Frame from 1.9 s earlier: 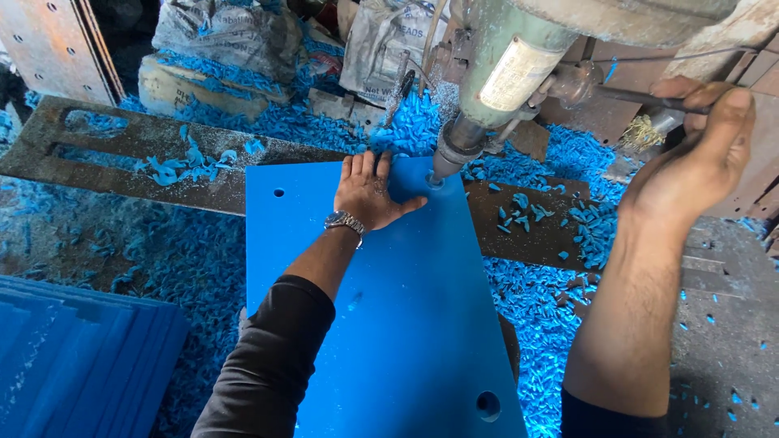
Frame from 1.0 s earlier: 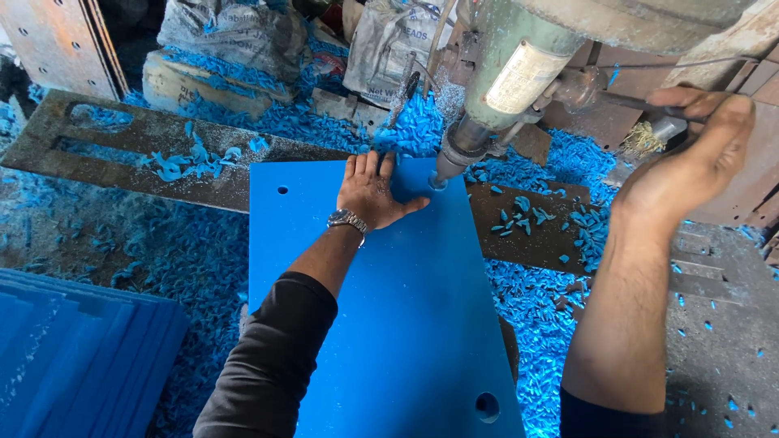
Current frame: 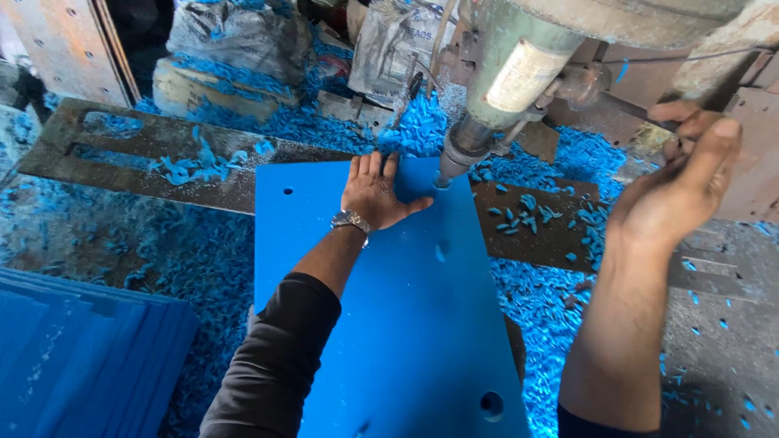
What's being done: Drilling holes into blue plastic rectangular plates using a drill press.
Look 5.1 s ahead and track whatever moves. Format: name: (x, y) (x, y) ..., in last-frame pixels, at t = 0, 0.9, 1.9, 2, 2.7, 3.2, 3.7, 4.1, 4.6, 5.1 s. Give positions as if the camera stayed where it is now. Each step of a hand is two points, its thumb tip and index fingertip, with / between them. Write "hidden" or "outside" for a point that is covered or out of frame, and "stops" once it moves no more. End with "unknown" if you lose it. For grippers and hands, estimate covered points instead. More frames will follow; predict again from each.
blue plastic plate with corner holes: (383, 303) (382, 305) (383, 304) (383, 307) (380, 302) (382, 303) (381, 304) (381, 303) (385, 305) (380, 331)
drill press metal feed handle: (633, 109) (626, 110) (623, 111) (622, 111) (619, 118) (621, 116) (624, 113) (620, 118) (595, 93) (591, 90)
left hand: (430, 204)/(390, 149) (429, 206)/(389, 152) (431, 204)/(390, 152) (431, 205)/(391, 152) (429, 205)/(390, 151) (429, 204)/(390, 152) (429, 205)/(389, 152) (430, 204)/(391, 151) (432, 205)/(391, 154) (432, 229)/(391, 172)
right hand: (729, 130)/(686, 138) (728, 137)/(678, 152) (716, 153)/(673, 158) (717, 148)/(674, 158) (714, 164)/(668, 170) (711, 169)/(670, 168) (717, 163)/(681, 157) (711, 170)/(664, 177) (620, 63)/(572, 80) (485, 225)/(485, 222)

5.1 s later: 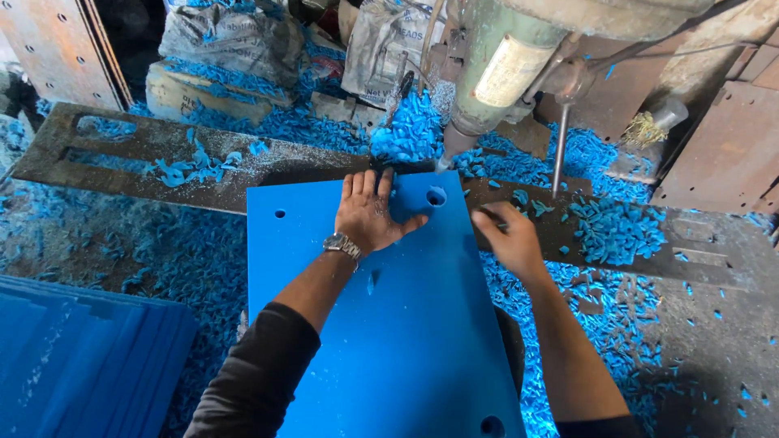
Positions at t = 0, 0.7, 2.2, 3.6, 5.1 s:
blue plastic plate with corner holes: (377, 321) (375, 344) stops
left hand: (425, 221)/(384, 167) (435, 252)/(398, 191) (435, 253)/(398, 193) (433, 252)/(397, 193) (434, 239)/(393, 190)
right hand: (477, 216)/(477, 213) (447, 225)/(452, 217) (454, 238)/(459, 234) (439, 222)/(446, 218) (548, 266)/(538, 289)

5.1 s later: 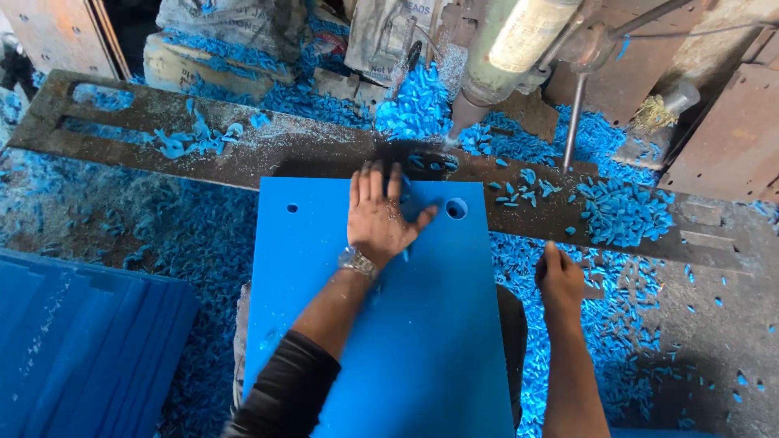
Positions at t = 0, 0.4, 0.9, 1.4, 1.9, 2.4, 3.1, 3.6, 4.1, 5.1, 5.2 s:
blue plastic plate with corner holes: (379, 321) (374, 313) (327, 312) (308, 323) (344, 341) (361, 282) (351, 276) (348, 276) (354, 268) stops
left hand: (439, 212)/(398, 162) outside/(541, 430) unknown
right hand: (551, 242)/(541, 265) (564, 273)/(556, 276) (457, 265)/(467, 234) (484, 362)/(472, 327) (517, 422)/(519, 386) (517, 340)/(518, 302) (498, 353)/(510, 310) (493, 352)/(506, 311) (494, 339)/(508, 298) (486, 322)/(500, 295) (495, 302)/(508, 275)

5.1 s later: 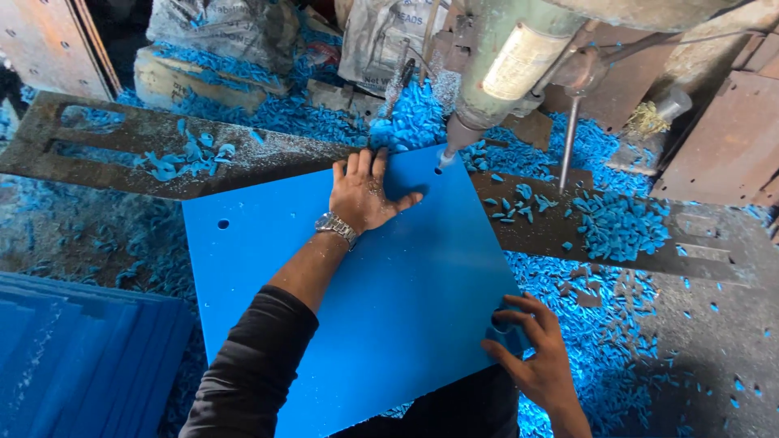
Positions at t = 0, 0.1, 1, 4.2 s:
drill press metal feed handle: (585, 73) (585, 73) (621, 125) (617, 45)
right hand: (484, 348)/(498, 320) (493, 329)/(506, 301) (676, 171)/(665, 166) outside

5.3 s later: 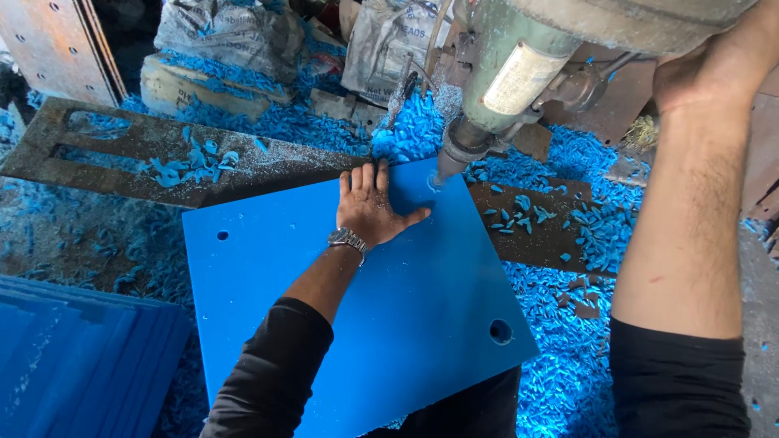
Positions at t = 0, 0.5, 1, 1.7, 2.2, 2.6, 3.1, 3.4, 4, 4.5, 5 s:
drill press metal feed handle: (618, 64) (620, 62) (620, 64) (623, 68) (625, 66) (626, 65) (632, 70) (633, 75) stops
right hand: outside outside outside outside outside/(738, 31) (760, 0)/(731, 25) (766, 11)/(739, 48) (775, 10)/(748, 42) (776, 21)/(740, 41) (768, 27)/(725, 62) (778, 28)/(722, 61)

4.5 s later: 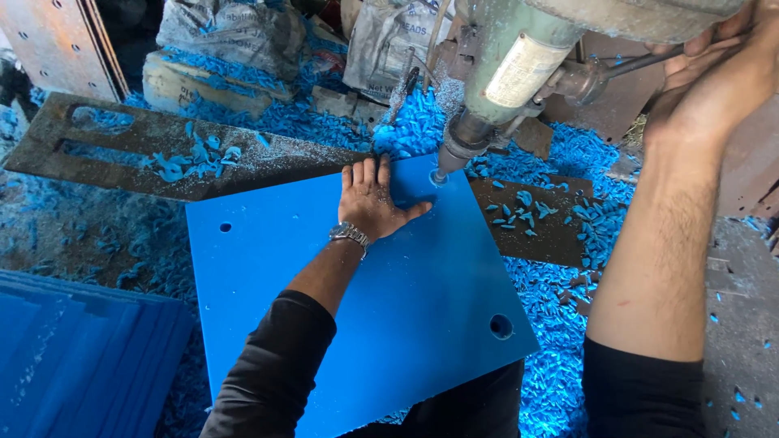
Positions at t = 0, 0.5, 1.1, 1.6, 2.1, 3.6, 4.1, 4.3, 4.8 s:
drill press metal feed handle: (637, 63) (638, 63) (640, 67) (638, 72) (633, 71) (636, 78) (636, 85) (633, 87) (632, 92)
right hand: (771, 13)/(727, 49) outside/(725, 48) outside/(726, 53) (776, 38)/(721, 70) (766, 45)/(708, 85) (759, 67)/(703, 99) (756, 76)/(695, 105) (756, 84)/(696, 114) (743, 99)/(686, 132)

